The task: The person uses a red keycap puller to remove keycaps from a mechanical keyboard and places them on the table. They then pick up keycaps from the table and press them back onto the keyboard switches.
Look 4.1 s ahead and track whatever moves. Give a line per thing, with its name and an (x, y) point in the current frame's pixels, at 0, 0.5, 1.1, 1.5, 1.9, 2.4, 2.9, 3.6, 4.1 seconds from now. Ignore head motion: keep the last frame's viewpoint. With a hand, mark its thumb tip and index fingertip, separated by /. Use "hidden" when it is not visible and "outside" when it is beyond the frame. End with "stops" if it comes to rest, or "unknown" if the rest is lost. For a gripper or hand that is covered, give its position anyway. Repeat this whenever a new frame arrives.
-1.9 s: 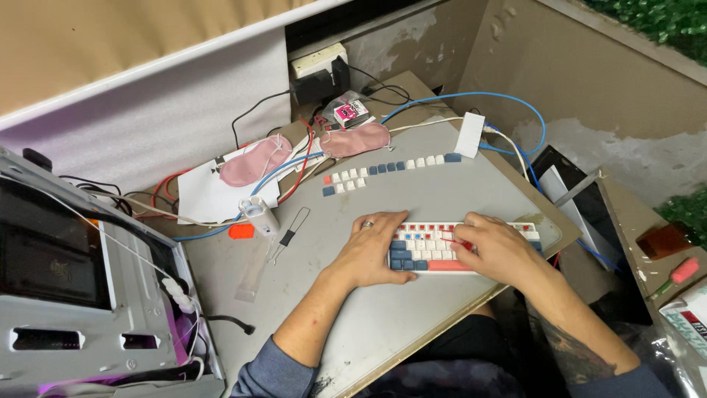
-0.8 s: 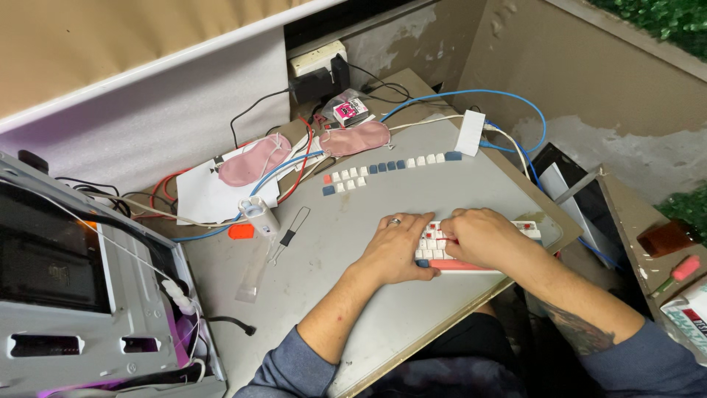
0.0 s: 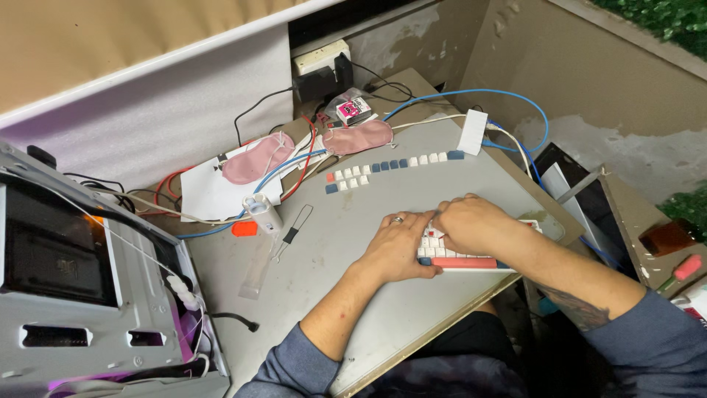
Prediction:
red keycap puller: (452, 232) (452, 230) (451, 227) (454, 226) (429, 202) (378, 183) (375, 181) stops
white keycap: (439, 233) (440, 232) (439, 234) (439, 234) (416, 204) (368, 185) stops
left hand: (434, 275)/(432, 212) (434, 277)/(431, 218) (434, 279)/(431, 223) (436, 278)/(432, 221) (418, 247)/(394, 201) (375, 210)/(363, 194) (366, 212)/(362, 185) stops
right hand: (449, 241)/(447, 230) (451, 242)/(458, 232) (452, 241)/(464, 228) (451, 242)/(462, 232) (425, 213)/(432, 203) (377, 188)/(374, 180) stops

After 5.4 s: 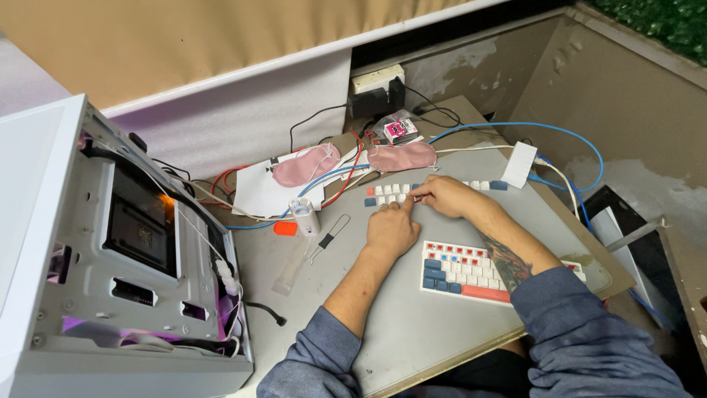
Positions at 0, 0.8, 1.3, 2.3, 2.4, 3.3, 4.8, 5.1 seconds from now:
red keycap puller: (425, 199) (426, 200) (436, 199) (518, 229) (548, 234) (489, 250) (451, 250) (448, 249)
mechanical keyboard: (498, 274) (498, 274) (498, 274) (498, 274) (498, 274) (468, 263) stops
left hand: (413, 225)/(406, 197) (412, 225)/(409, 201) (416, 217)/(413, 214) (473, 299)/(478, 229) (472, 305)/(482, 229) (427, 245)/(431, 234) (440, 266)/(440, 243) (446, 294)/(436, 241)
right hand: (425, 201)/(411, 195) (428, 204)/(419, 200) (442, 204)/(437, 195) (525, 248)/(527, 227) (529, 238)/(527, 215) (478, 259)/(481, 244) (454, 254)/(459, 253) (451, 252)/(456, 252)

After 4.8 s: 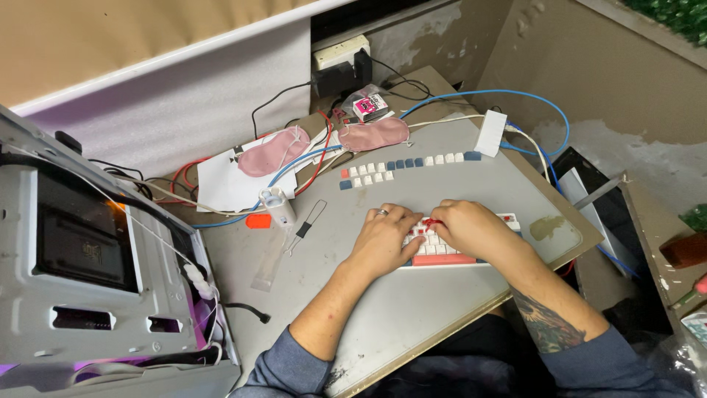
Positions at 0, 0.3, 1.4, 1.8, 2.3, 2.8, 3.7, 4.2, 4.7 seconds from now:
left hand: (422, 241)/(420, 218) (430, 267)/(416, 216) (426, 276)/(410, 219) (410, 277)/(402, 215) (393, 278)/(395, 217) (393, 277)/(397, 214) (396, 274)/(405, 213) stops
right hand: (435, 227)/(440, 226) (431, 226)/(436, 224) (418, 229)/(431, 218) (421, 224)/(436, 219) (428, 220)/(436, 226) (433, 219)/(436, 225) stops

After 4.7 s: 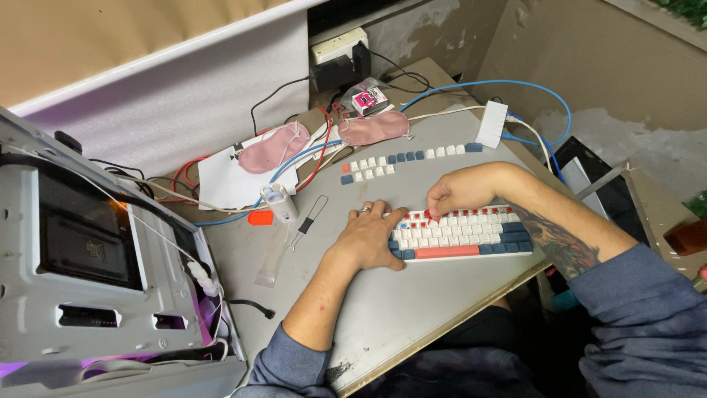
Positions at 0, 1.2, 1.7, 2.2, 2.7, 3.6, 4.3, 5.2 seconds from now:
left hand: (397, 274)/(405, 211) (397, 274)/(406, 212) (399, 210)/(404, 204) (394, 203)/(390, 207) (401, 269)/(402, 191) (396, 274)/(404, 197) stops
right hand: (436, 215)/(437, 221) (436, 216)/(436, 221) (441, 174)/(428, 176) (433, 184)/(421, 177) (432, 216)/(435, 218) (439, 228)/(442, 229) (440, 221)/(438, 226) (438, 218)/(437, 224)

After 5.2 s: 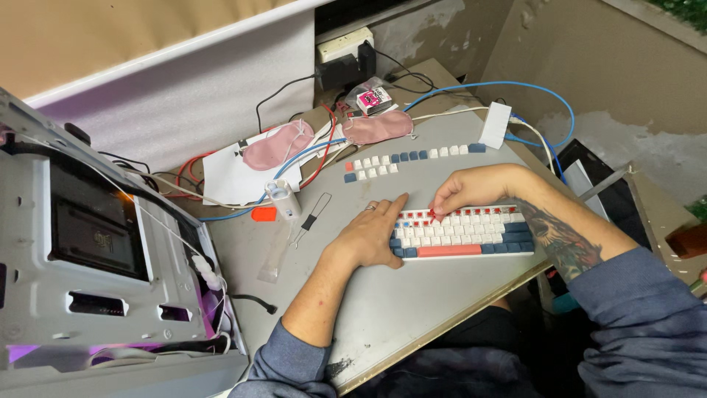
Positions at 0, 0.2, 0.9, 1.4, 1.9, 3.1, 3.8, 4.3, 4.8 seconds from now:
red keycap puller: (433, 213) (434, 211) (434, 209) (432, 200) (435, 208) (438, 213) (437, 204) (445, 196) (441, 189)
white keycap: (436, 222) (436, 222) (436, 222) (436, 222) (436, 222) (436, 222) (428, 214) (432, 199) (428, 190)
left hand: (396, 269)/(403, 195) (396, 269)/(403, 194) (396, 268)/(401, 193) (395, 269)/(402, 195) (396, 268)/(403, 196) (413, 269)/(410, 199) (421, 267)/(416, 202) (420, 246)/(402, 197) (378, 196)/(378, 193)
right hand: (439, 215)/(438, 222) (441, 211)/(438, 220) (440, 208)/(439, 216) (440, 201)/(437, 209) (438, 215)/(439, 210) (439, 221)/(442, 211) (442, 209)/(446, 201) (449, 202)/(449, 193) (445, 196)/(448, 187)

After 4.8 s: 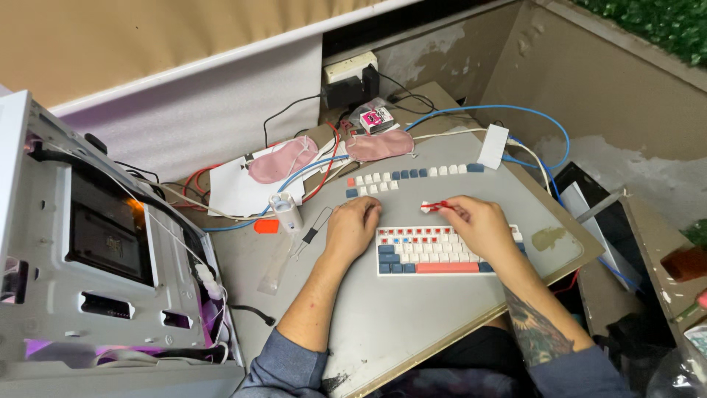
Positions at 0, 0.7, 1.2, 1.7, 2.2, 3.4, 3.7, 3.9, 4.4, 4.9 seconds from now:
red keycap puller: (439, 206) (415, 187) (419, 190) (415, 189) (413, 187) (421, 187) (412, 171) stops
white keycap: (425, 207) (407, 193) (413, 190) (410, 188) (407, 186) (407, 201) (401, 182) stops
left hand: (378, 211)/(377, 209) (380, 219)/(375, 214) (383, 221)/(377, 214) (382, 221)/(376, 215) (384, 221)/(377, 215) (396, 220)/(390, 198) (386, 204)/(386, 196) (380, 206)/(383, 194) (389, 198)/(385, 182) (401, 175)/(400, 171)
right hand: (442, 212)/(445, 204) (416, 184)/(415, 181) (427, 194)/(423, 190) (420, 196)/(424, 190) (414, 193)/(412, 186) (412, 192)/(417, 192) (407, 169)/(412, 167) (405, 173)/(411, 174) (407, 177)/(407, 176) (410, 178)/(408, 174)

